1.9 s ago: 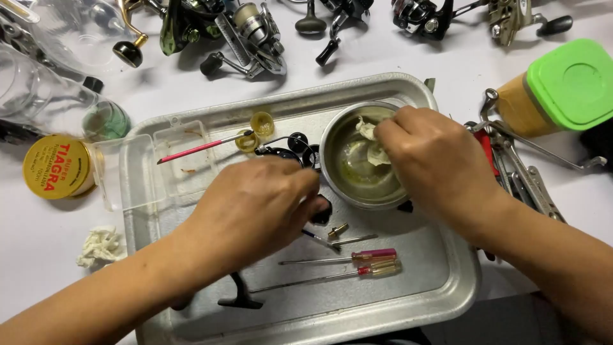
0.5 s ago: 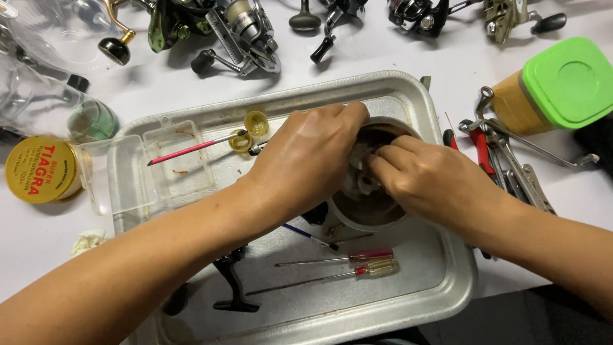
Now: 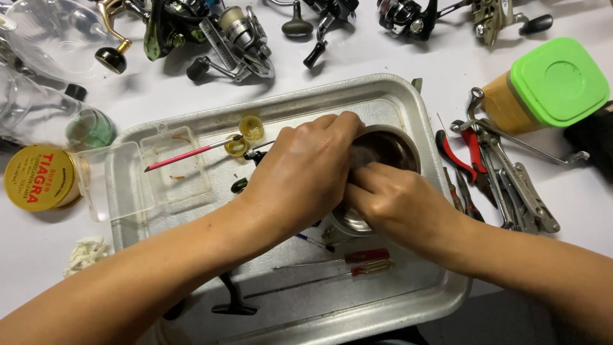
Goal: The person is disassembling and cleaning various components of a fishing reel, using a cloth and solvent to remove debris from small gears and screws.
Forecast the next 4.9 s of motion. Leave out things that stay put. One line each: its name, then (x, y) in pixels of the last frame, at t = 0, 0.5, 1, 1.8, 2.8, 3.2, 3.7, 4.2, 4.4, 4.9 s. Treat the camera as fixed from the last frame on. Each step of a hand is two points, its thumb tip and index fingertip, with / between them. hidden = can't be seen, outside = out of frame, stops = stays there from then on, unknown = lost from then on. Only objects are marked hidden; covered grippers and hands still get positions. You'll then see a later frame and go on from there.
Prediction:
round steel bowl: (375, 178) (367, 179) (378, 176) (384, 178) (361, 180) (365, 182) (363, 181) (367, 187) (350, 179) (369, 162)
stained crumpled cloth: (370, 166) (383, 151) hidden hidden (382, 177) (362, 172) (361, 185) (345, 226) (390, 180) (384, 102)
left hand: (339, 149)/(347, 146) (339, 143)/(348, 137) (347, 142)/(345, 142) (354, 152)/(358, 144) (332, 147)/(339, 133) (337, 147)/(342, 137) (334, 146)/(354, 123) (342, 152)/(349, 135) (320, 144)/(333, 125) (337, 131)/(347, 114)
right hand: (359, 186)/(363, 200) (386, 154)/(391, 153) (361, 192)/(358, 203) (374, 206)/(368, 199) (388, 204)/(385, 158) (379, 174)/(376, 180) (379, 190)/(383, 198) (373, 217)/(353, 213) (423, 184)/(405, 174) (410, 101)/(405, 100)

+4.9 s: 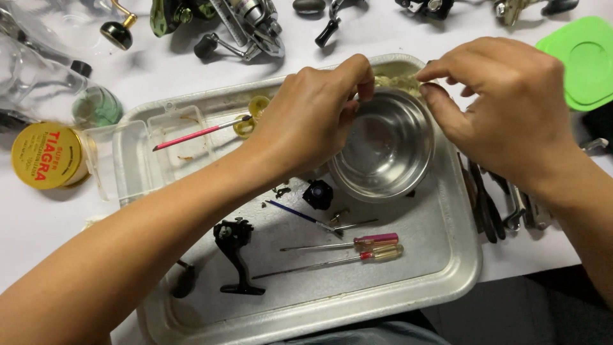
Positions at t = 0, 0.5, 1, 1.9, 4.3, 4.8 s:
round steel bowl: (381, 145) (379, 143) (372, 153) stops
clear plastic bottle: (56, 81) (56, 81) (56, 81) (56, 81) (552, 115) (508, 142)
blue bottle cap: hidden hidden hidden hidden outside (474, 70)
left hand: (350, 111)/(363, 93) (337, 103)/(350, 110) (334, 131)/(338, 102) (147, 213)/(124, 206) outside/(490, 1) (495, 75)/(429, 72)
right hand: (428, 80)/(423, 80) (351, 226)/(330, 220) (375, 231)/(363, 232) (387, 181)/(387, 165) (494, 159)/(527, 81) (453, 176)/(475, 80)

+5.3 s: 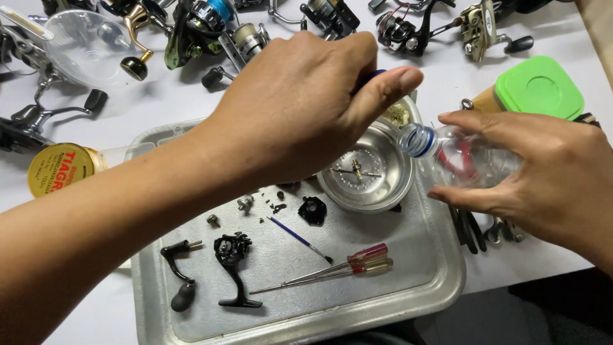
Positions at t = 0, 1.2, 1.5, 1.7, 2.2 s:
clear plastic bottle: (471, 158) (445, 162) stops
blue bottle cap: (372, 79) (323, 110) (325, 114) stops
left hand: (412, 77)/(348, 95) (353, 112)/(306, 116) (355, 114)/(308, 120) (356, 116)/(307, 121) (358, 120)/(308, 120)
right hand: (433, 194)/(445, 115) (427, 187)/(426, 126) (429, 188)/(425, 127) (426, 185)/(422, 129) (426, 179)/(421, 128)

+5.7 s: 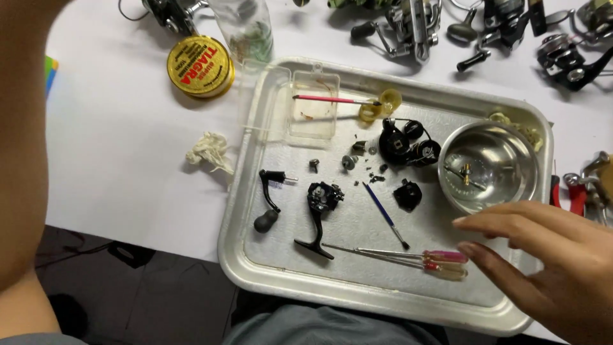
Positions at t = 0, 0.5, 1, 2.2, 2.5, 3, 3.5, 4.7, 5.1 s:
round steel bowl: (488, 169) (488, 169) (488, 169) (488, 169) (488, 169) (485, 177) (478, 197) (505, 196) (505, 196)
blue-handled brush: (385, 215) (385, 215) (385, 215) (383, 233) (587, 206) (494, 175) (494, 187) (539, 211) (528, 209)
black reel side cover: (408, 195) (408, 195) (408, 195) (408, 195) (420, 195) (442, 197) (468, 199) (464, 199) (461, 201)
pink-handled screwdriver: (425, 255) (423, 259) (414, 285) stops
yellow-handled screwdriver: (425, 266) (422, 268) (412, 296) stops
right hand: (465, 247)/(459, 224) (443, 257)/(452, 255) (435, 295)/(439, 281) (417, 248)/(400, 222) (559, 224)/(553, 213) (483, 182)/(490, 173) (480, 198)/(488, 188) (513, 201)/(521, 194) (512, 201)/(514, 201)

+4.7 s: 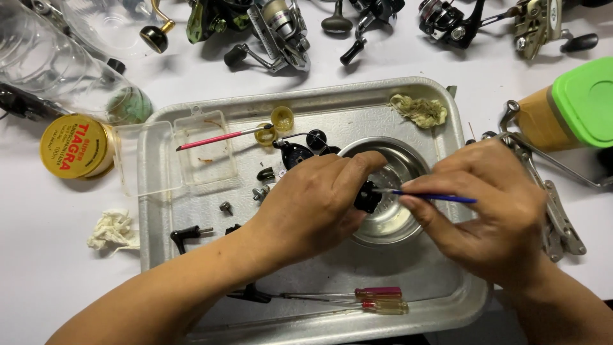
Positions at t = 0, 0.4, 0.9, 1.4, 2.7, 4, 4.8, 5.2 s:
blue-handled brush: (426, 196) (416, 196) (394, 208) (415, 207) (457, 196) (443, 198) (445, 208) (437, 213)
left hand: (350, 211)/(376, 163) (348, 214)/(376, 166) (362, 207)/(368, 166) (360, 209)/(354, 190) (365, 195)/(388, 177) (366, 206)/(387, 185) (357, 185)/(379, 171) (360, 185)/(378, 176)
right hand: (401, 191)/(407, 182) (398, 193)/(404, 190) (385, 210)/(391, 201) (389, 207)/(397, 201) (421, 192)/(430, 195) (405, 196)/(410, 194) (401, 206)/(407, 207) (395, 213)/(399, 209)

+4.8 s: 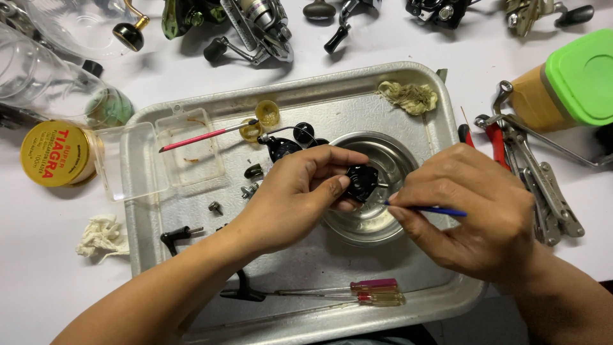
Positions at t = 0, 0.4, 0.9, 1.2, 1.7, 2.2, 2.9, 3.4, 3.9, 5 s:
blue-handled brush: (421, 208) (412, 213) (421, 193) (404, 205) (416, 204) (434, 186) (430, 177) (402, 182) (395, 194) (439, 212)
black reel side cover: (360, 182) (362, 185) (366, 191) (367, 192) (362, 185) (360, 181) (362, 185) (367, 181) (348, 176) (367, 201)
left hand: (347, 180)/(369, 163) (349, 179)/(368, 169) (359, 205)/(375, 176) (365, 216)/(376, 181) (360, 207)/(369, 172) (355, 199)/(365, 166) (353, 202)/(361, 173) (360, 203)/(375, 165) (361, 197)/(366, 159) (355, 198)/(379, 181)
right hand: (389, 200)/(396, 201) (383, 208)/(387, 203) (392, 191)/(398, 187) (380, 203)/(388, 194) (391, 200)/(398, 197) (406, 184)/(413, 183) (406, 174)/(413, 173) (377, 191)/(390, 185) (377, 202)/(381, 188) (416, 215)/(411, 199)

